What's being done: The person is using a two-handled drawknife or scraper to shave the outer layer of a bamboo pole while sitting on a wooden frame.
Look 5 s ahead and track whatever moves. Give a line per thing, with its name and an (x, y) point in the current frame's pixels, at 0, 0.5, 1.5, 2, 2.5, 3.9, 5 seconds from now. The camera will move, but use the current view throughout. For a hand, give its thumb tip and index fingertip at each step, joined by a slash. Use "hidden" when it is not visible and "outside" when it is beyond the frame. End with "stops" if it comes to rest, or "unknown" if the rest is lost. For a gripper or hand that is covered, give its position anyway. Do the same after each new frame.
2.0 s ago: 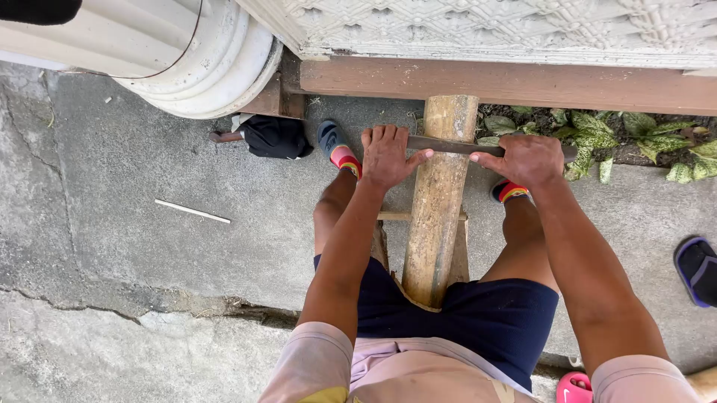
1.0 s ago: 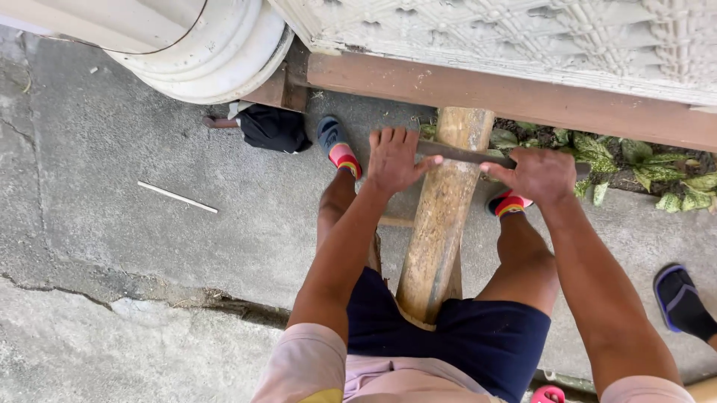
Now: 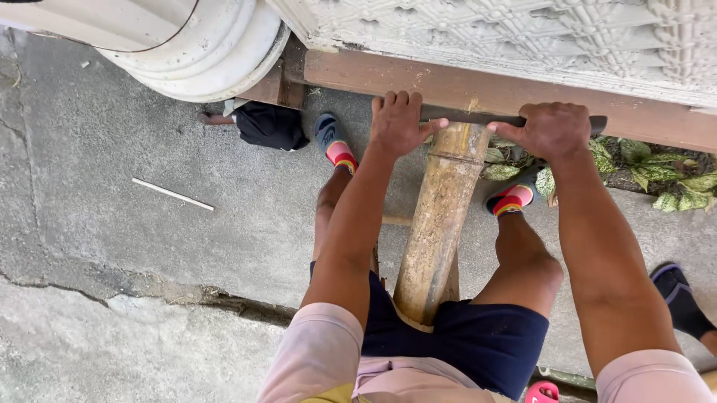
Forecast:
long machete with dark handle: (491, 119) (482, 143) (478, 147) (476, 153) (476, 147) (480, 125) (462, 206)
left hand: (448, 121)/(415, 104) (445, 143)/(413, 127) (442, 152)/(412, 130) (443, 147)/(413, 126) (444, 150)/(413, 130) (447, 119)/(415, 102) (424, 212)/(394, 196)
right hand: (489, 131)/(527, 127) (485, 156)/(520, 156) (482, 161)/(518, 159) (482, 170)/(517, 172) (480, 162)/(513, 155) (486, 136)/(513, 131) (468, 213)/(505, 213)

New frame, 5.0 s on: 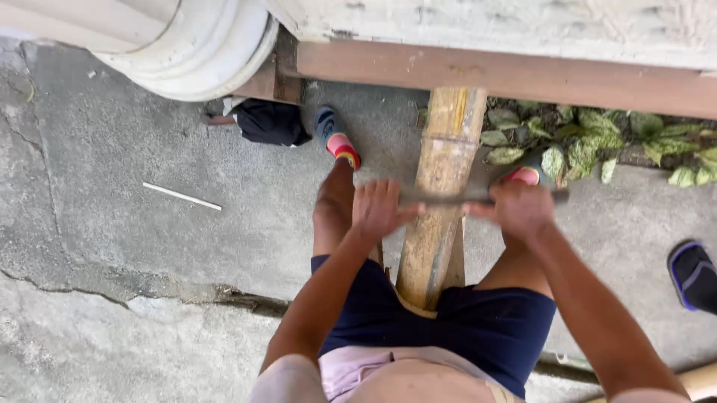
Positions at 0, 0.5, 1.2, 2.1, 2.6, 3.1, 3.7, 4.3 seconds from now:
long machete with dark handle: (462, 201) (472, 165) (466, 195) (475, 167) (441, 205) (446, 206) (466, 142) (463, 172)
left hand: (422, 209)/(393, 194) (413, 146)/(405, 153) (409, 176)/(400, 186) (414, 143)/(403, 149) (475, 284)/(465, 274) (474, 286)/(451, 274) stops
right hand: (467, 209)/(506, 208) (473, 181)/(513, 172) (474, 205)/(515, 204) (475, 185)/(517, 181) (455, 206)/(478, 204) (461, 201)/(489, 209) (475, 178)/(494, 196) (463, 190)/(492, 204)

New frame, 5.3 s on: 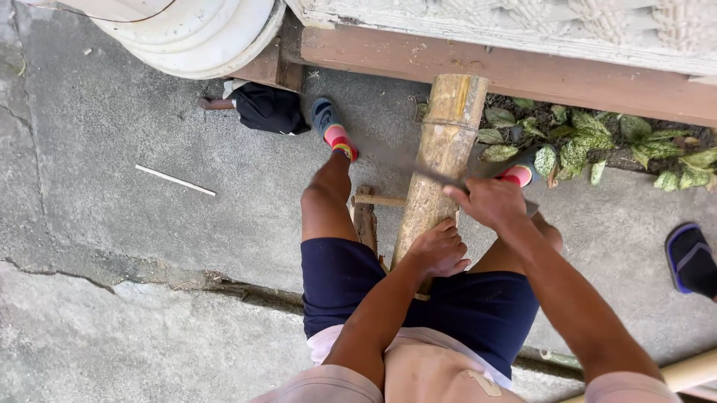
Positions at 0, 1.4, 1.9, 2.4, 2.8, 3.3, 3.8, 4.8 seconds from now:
long machete with dark handle: (446, 180) (447, 157) (439, 166) (438, 169) (452, 139) (451, 136) (447, 158) (453, 136)
left hand: (468, 262)/(448, 253) (471, 230)/(447, 216) stops
right hand: (455, 176)/(480, 195) (445, 177)/(471, 186) (443, 180)/(472, 189) (449, 174)/(475, 183) (456, 157)/(483, 172) (453, 165)/(462, 158) (449, 176)/(479, 184) (458, 155)/(480, 170)

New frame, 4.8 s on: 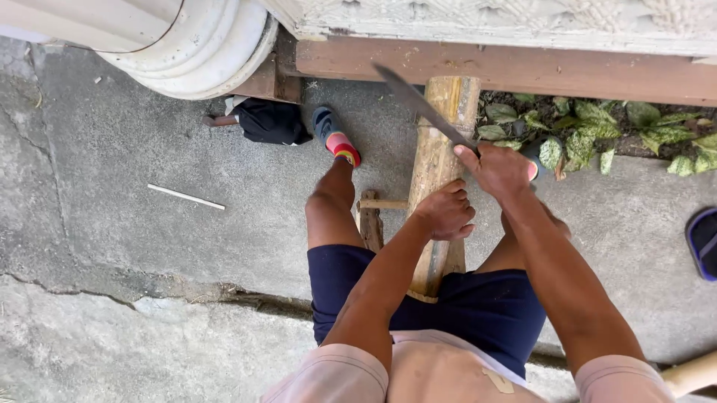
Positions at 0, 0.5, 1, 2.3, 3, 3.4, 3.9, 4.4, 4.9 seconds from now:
long machete with dark handle: (451, 133) (454, 134) (440, 167) (460, 139) (450, 166) (455, 154) (455, 145) (454, 150) (440, 170)
left hand: (473, 227)/(452, 216) (475, 229)/(452, 218) (472, 233)/(451, 225) (480, 242)/(454, 231) stops
right hand: (457, 153)/(482, 166) (454, 167)/(480, 171) (453, 167)/(480, 180) (469, 162)/(492, 179) (461, 168)/(482, 182) (458, 180)/(488, 188) (465, 147)/(491, 171) (455, 170)/(490, 181) (445, 167)/(480, 176)

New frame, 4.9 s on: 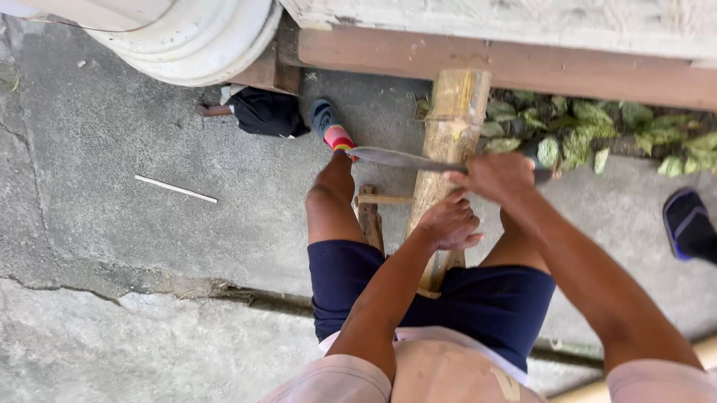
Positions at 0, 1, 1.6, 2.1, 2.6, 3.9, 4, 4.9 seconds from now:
long machete with dark handle: (446, 167) (447, 152) (451, 159) (450, 156) (461, 137) (459, 139) (446, 169) (450, 163)
right hand: (452, 164)/(485, 174) (443, 172)/(476, 175) (451, 180)/(486, 183) (451, 156)/(484, 175) (459, 161)/(484, 167) (465, 157)/(483, 170) (456, 175)/(483, 188) (460, 160)/(477, 174)

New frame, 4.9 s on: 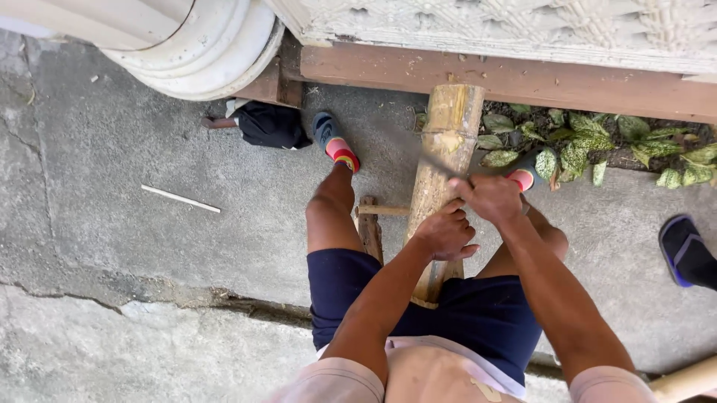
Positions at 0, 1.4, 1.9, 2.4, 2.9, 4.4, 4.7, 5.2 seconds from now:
long machete with dark handle: (448, 171) (468, 156) (470, 120) (469, 89) (467, 121) (463, 118) stops
left hand: (477, 247)/(456, 236) (446, 176)/(442, 165) (427, 121)/(415, 121) (437, 87)/(416, 84) (438, 116)/(417, 113) (446, 110)/(427, 102) (448, 111)/(430, 102) (450, 115)/(431, 108)
right hand: (458, 169)/(476, 182) (473, 174)/(502, 163) (487, 123)/(500, 125) (471, 96)/(490, 102) (469, 124)/(495, 130) (472, 127)/(494, 143) (475, 128)/(494, 148) (478, 130)/(493, 150)

